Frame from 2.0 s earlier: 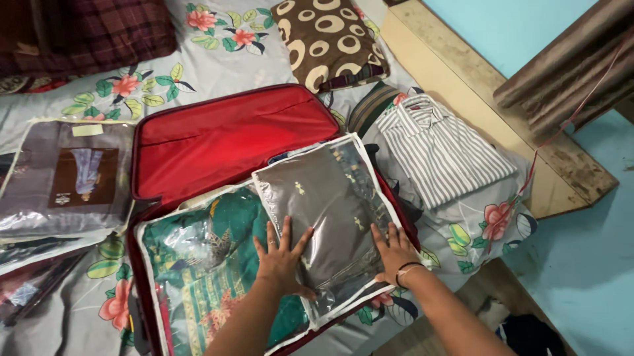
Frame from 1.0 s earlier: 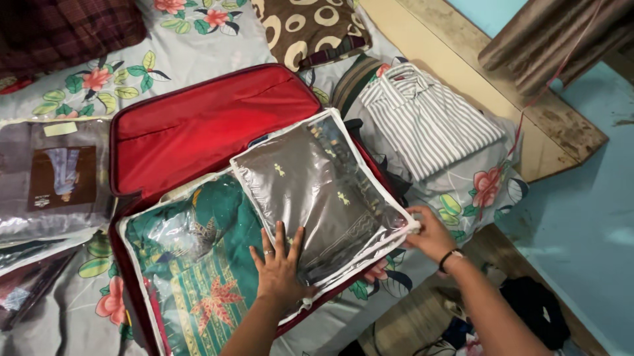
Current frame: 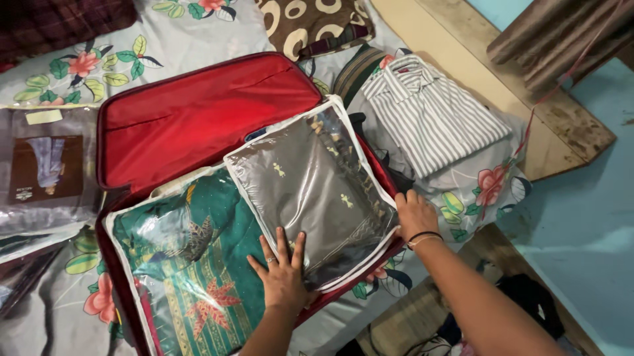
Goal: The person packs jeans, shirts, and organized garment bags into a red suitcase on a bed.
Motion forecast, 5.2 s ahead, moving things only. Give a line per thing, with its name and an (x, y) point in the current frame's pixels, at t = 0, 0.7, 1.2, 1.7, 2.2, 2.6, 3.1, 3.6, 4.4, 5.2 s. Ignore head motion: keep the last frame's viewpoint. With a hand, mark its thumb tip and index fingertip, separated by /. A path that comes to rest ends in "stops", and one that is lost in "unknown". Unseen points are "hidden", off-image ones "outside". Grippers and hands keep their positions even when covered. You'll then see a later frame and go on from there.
grey garment in clear zip bag: (311, 192) (318, 205) (323, 195) (318, 192) (322, 185) (323, 185) (325, 188) (319, 193) (327, 213) (330, 212)
left hand: (318, 298)/(299, 232) (275, 194)/(251, 175) (283, 190)/(250, 148) (294, 158)/(264, 127) (341, 158)/(333, 126) (347, 151)/(334, 119) (344, 146)/(335, 123) (306, 201)/(283, 171) (285, 279)/(281, 228) outside/(203, 303)
right hand: (396, 234)/(400, 203) (380, 229)/(379, 197) (335, 235)/(348, 172) (335, 238)/(350, 176) (331, 236)/(348, 174) (331, 236)/(346, 174) (329, 232)/(346, 171) (323, 232)/(353, 177) (352, 267)/(365, 223) outside/(318, 305)

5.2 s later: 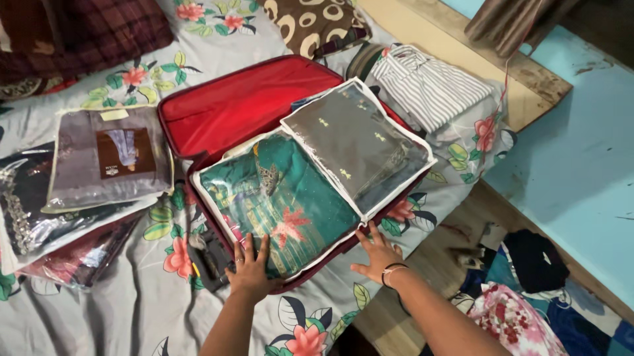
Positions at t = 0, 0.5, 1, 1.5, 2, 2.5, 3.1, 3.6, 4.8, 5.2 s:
teal garment in clear zip bag: (274, 203) (274, 211) (275, 215) (275, 218) (277, 215) (290, 203) (289, 205) (289, 199) stops
left hand: (284, 286)/(266, 235) (290, 277)/(260, 241) (261, 256)/(238, 261) (258, 241)/(228, 241) (241, 234)/(222, 233) (257, 219)/(271, 219) (257, 236)/(244, 246) (258, 206)/(265, 221) (255, 252)/(248, 239) (265, 241)/(243, 240)
right hand: (352, 270)/(358, 230) (363, 279)/(358, 238) (356, 245)/(365, 244) (353, 240)/(358, 244) (339, 247)/(363, 247) (266, 241)/(260, 197) (275, 233)/(266, 209) (268, 246)/(267, 225) (268, 225)/(258, 208) (269, 227)/(261, 210)

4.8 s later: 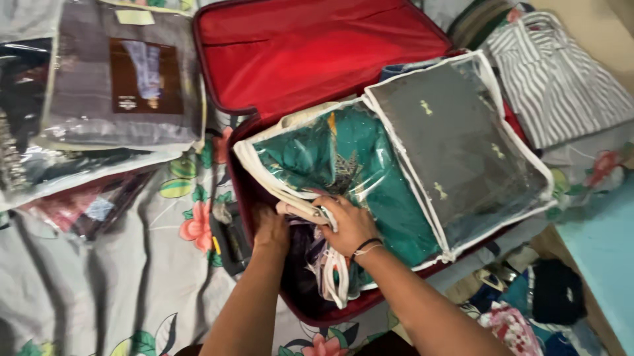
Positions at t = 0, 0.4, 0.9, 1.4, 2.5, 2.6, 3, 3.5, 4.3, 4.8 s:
left hand: (281, 231)/(273, 213) (294, 219)/(266, 211) (290, 227)/(286, 210) (290, 224)/(275, 211) (265, 208)/(275, 204) (269, 207)/(278, 206) (263, 206)/(276, 203) (290, 202)/(279, 185) (284, 198)/(282, 191) (265, 197)/(283, 198)

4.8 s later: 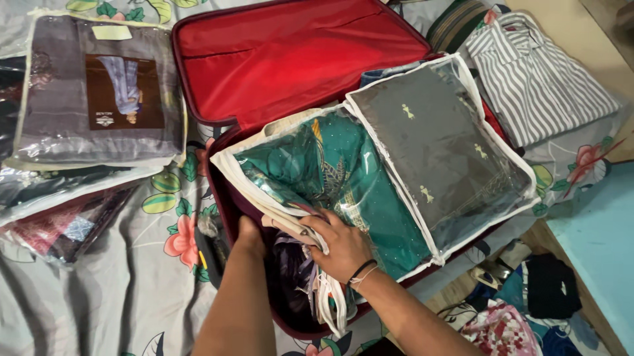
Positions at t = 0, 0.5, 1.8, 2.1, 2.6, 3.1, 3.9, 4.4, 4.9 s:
grey garment in clear zip bag: (442, 155) (442, 155) (442, 155) (442, 155) (442, 155) (442, 155) (451, 137) (339, 226) (321, 223)
teal garment in clear zip bag: (329, 192) (328, 192) (331, 196) (331, 203) (325, 222) (325, 219) (318, 217) (291, 310) (332, 306)
left hand: (251, 207)/(270, 206) (260, 199)/(273, 198) (254, 215)/(266, 211) (254, 226)/(234, 216) (306, 250)/(257, 206) (322, 317)/(306, 228) (273, 240)/(246, 237) (262, 234)/(263, 240) (269, 232)/(236, 242)
right hand: (311, 249)/(303, 221) (309, 248)/(301, 220) (313, 250)/(304, 221) (300, 262)/(287, 231) (342, 294)/(338, 239) (348, 288)/(357, 226) (471, 168)/(458, 149) (366, 243)/(364, 227) (388, 231)/(400, 227)

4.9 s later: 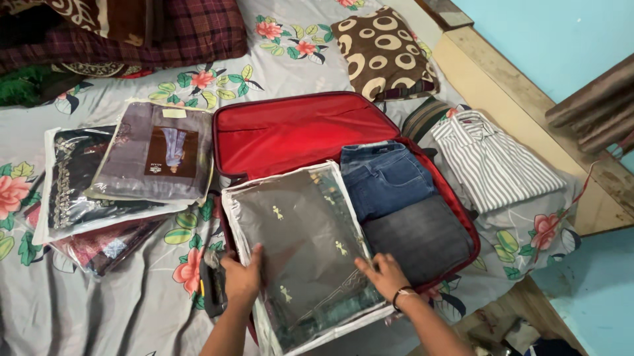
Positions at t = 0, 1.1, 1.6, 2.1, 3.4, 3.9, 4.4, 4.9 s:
grey garment in clear zip bag: (305, 255) (278, 209) (176, 192) (154, 237) stops
teal garment in clear zip bag: (302, 326) (296, 280) (177, 254) (172, 158) stops
folded cream collared shirt: hidden hidden (286, 228) (281, 218) (295, 260) (295, 265) (304, 268) (303, 265)
left hand: (257, 249)/(234, 258) (229, 213)/(221, 205) (152, 194)/(108, 159) (270, 280)/(275, 254) (236, 256)/(234, 253) (249, 249)/(240, 239) (244, 250)/(229, 245) (236, 250)/(230, 241)
right hand: (357, 264)/(373, 266) (335, 208)/(332, 205) (249, 206)/(251, 185) (345, 256)/(342, 249) (333, 301)/(328, 296) (338, 233)/(336, 209) (352, 229)/(362, 219) (363, 226)/(369, 208)

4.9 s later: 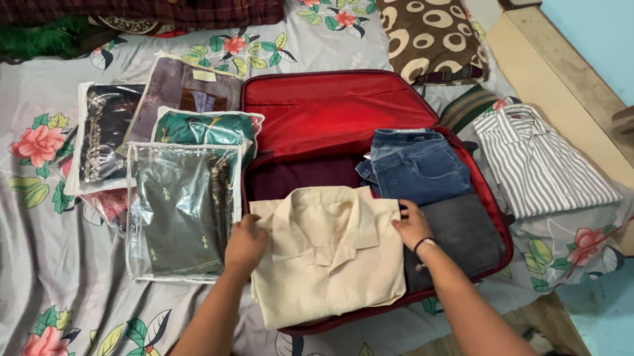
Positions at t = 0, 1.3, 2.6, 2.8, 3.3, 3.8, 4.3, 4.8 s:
folded cream collared shirt: (328, 255) (327, 253) (322, 252) (320, 247) (324, 249) (321, 247) stops
left hand: (262, 231)/(256, 220) (269, 208)/(267, 193) (307, 204)/(296, 179) (267, 227)/(234, 217) (255, 228)/(252, 226) (258, 216)/(253, 210) (260, 231)/(239, 215) (272, 256)/(256, 267)
right hand: (394, 221)/(402, 202) (373, 219)/(380, 194) (368, 225)/(377, 213) (375, 220)/(375, 215) (373, 214)/(368, 211) (374, 223)/(378, 219) (371, 228)/(381, 211) (364, 244)/(382, 238)

